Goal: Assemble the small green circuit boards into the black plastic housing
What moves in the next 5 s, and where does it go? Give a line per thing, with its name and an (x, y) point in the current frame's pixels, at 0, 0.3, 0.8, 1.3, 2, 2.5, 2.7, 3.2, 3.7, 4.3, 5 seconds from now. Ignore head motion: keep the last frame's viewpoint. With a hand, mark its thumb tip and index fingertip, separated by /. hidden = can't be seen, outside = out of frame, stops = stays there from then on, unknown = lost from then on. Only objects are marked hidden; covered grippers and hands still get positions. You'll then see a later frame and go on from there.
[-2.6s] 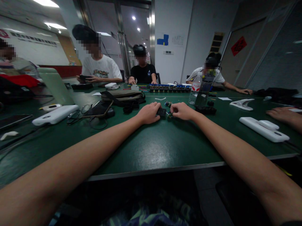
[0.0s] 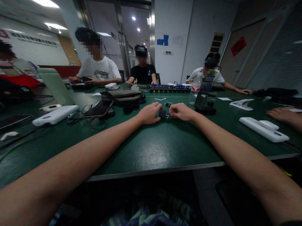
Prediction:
left hand: (159, 118)/(162, 111) (158, 118)/(162, 110) (158, 117)/(161, 109) (159, 116)/(159, 109) (161, 115)/(156, 110) (161, 115)/(156, 111) (161, 115)/(156, 111) (161, 115)/(156, 111) (161, 115)/(156, 111) (161, 115)/(156, 111) (158, 115)/(160, 108)
right hand: (173, 116)/(171, 116) (172, 115)/(170, 114) (174, 115)/(172, 115) (174, 114)/(171, 115) (175, 115)/(173, 115) (173, 114)/(172, 116) (172, 117)/(172, 117) (172, 122)/(174, 119) stops

